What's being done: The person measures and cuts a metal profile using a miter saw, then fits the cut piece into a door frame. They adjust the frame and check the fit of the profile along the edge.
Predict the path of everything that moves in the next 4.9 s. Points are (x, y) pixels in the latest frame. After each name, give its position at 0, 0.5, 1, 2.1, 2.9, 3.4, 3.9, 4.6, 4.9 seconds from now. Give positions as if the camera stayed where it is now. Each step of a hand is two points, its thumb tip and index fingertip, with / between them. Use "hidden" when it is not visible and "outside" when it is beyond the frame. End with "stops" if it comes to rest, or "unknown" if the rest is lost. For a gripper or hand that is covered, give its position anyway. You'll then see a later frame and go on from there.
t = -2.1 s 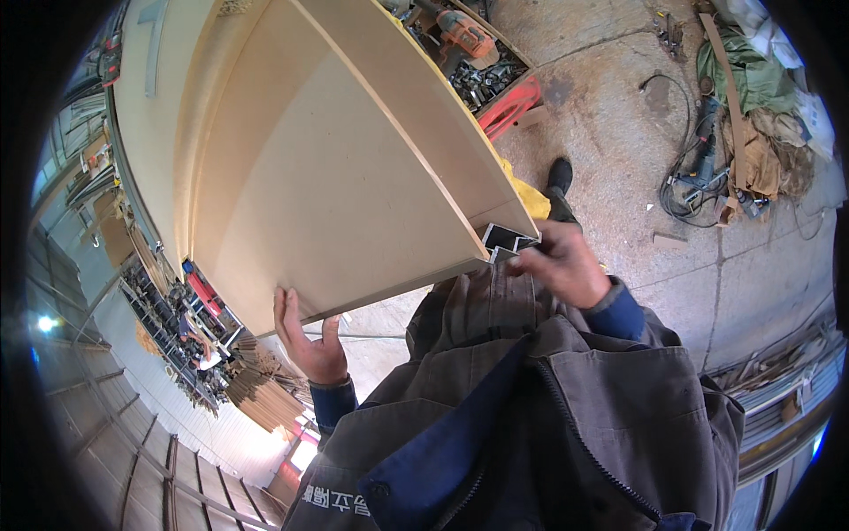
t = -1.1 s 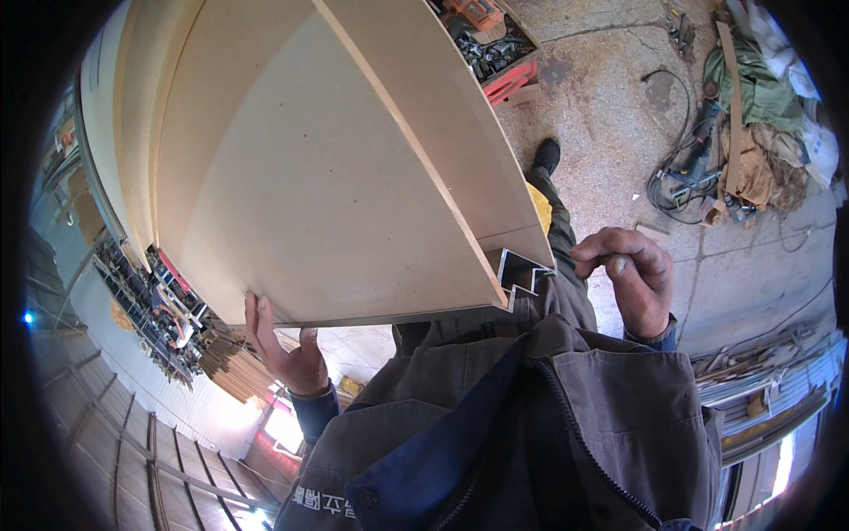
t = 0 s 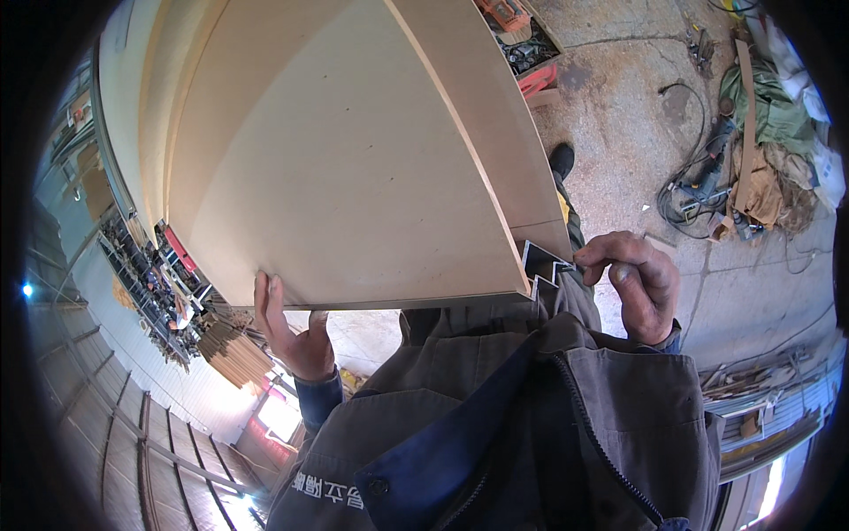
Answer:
grey aluminium edge profile: (377, 304) (375, 305) (374, 302) (381, 289) (384, 276) (378, 280) (380, 282) (366, 262) (369, 243)
right hand: (618, 267)/(594, 257) (625, 238)/(614, 222) (610, 242)/(598, 234) (614, 237)/(603, 226) (619, 235)/(607, 225) (617, 236)/(604, 228) (618, 232)/(607, 220) (629, 219)/(618, 206) (628, 200)/(620, 185)

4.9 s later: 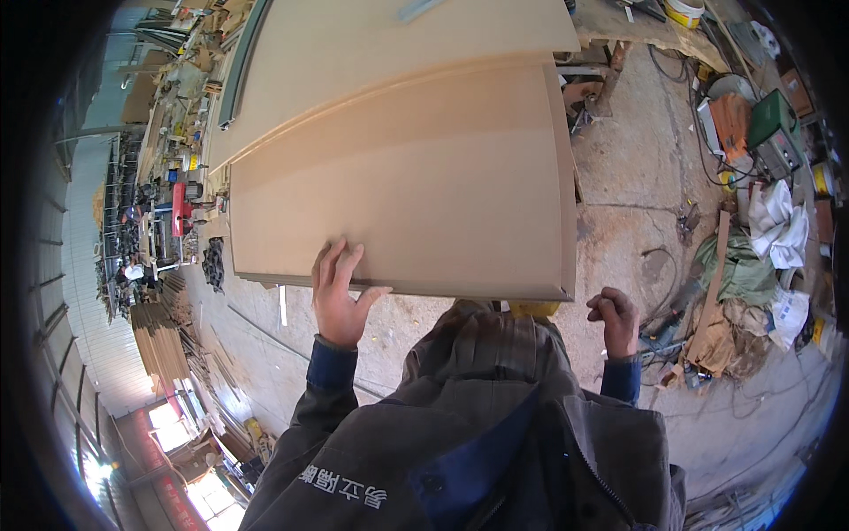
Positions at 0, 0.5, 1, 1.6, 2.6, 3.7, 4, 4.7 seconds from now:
grey aluminium edge profile: (391, 287) (406, 279) (401, 272) (391, 270) (394, 241) (394, 241) (394, 241) (402, 260)
left hand: (382, 288)/(356, 248) (381, 285)/(359, 247) (380, 281)/(358, 245) (390, 282)/(363, 247) (412, 384)/(413, 383) (297, 314)/(304, 310) (262, 294)/(260, 274) (259, 301)/(257, 278)
right hand: (602, 300)/(598, 292) (592, 323)/(590, 314) (593, 352)/(590, 348) (599, 339)/(595, 338) (534, 365)/(539, 363) (429, 277)/(421, 263) (400, 281)/(394, 268) (407, 278)/(402, 268)

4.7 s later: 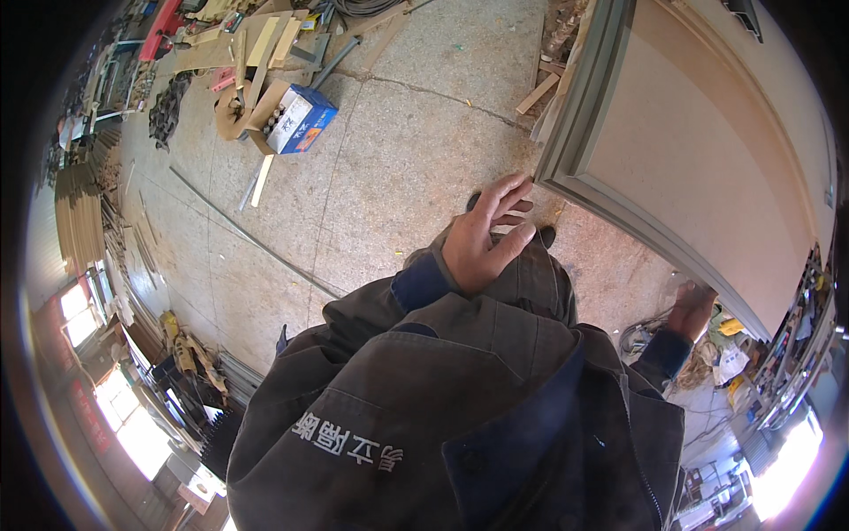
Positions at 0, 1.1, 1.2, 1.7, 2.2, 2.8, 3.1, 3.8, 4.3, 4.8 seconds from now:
left hand: (526, 230)/(519, 174) (524, 215)/(525, 182) (525, 172)/(523, 164) (576, 165)/(549, 141) (582, 174)/(552, 155) (562, 181)/(549, 160) (560, 180)/(548, 162) (553, 178)/(544, 161) (545, 181)/(551, 161) (545, 183)/(551, 163)

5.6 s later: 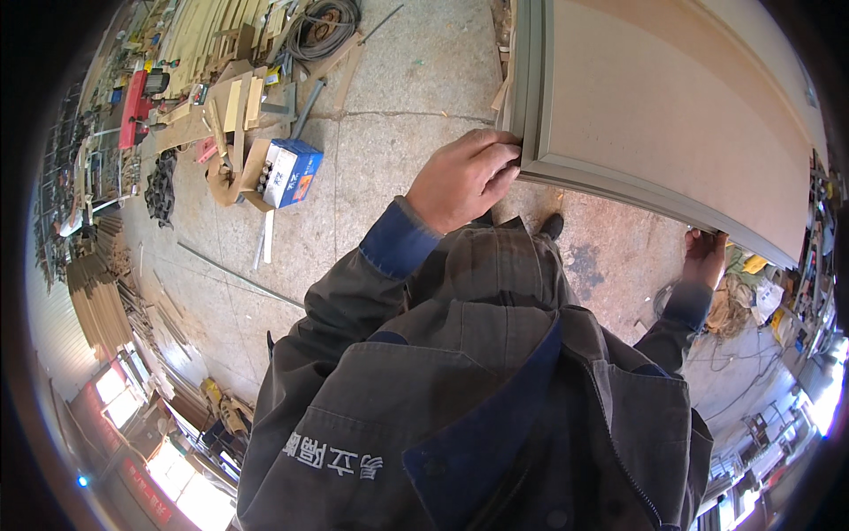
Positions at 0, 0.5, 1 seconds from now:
left hand: (512, 169)/(518, 154) (461, 210)/(460, 190) (492, 431)/(518, 432)

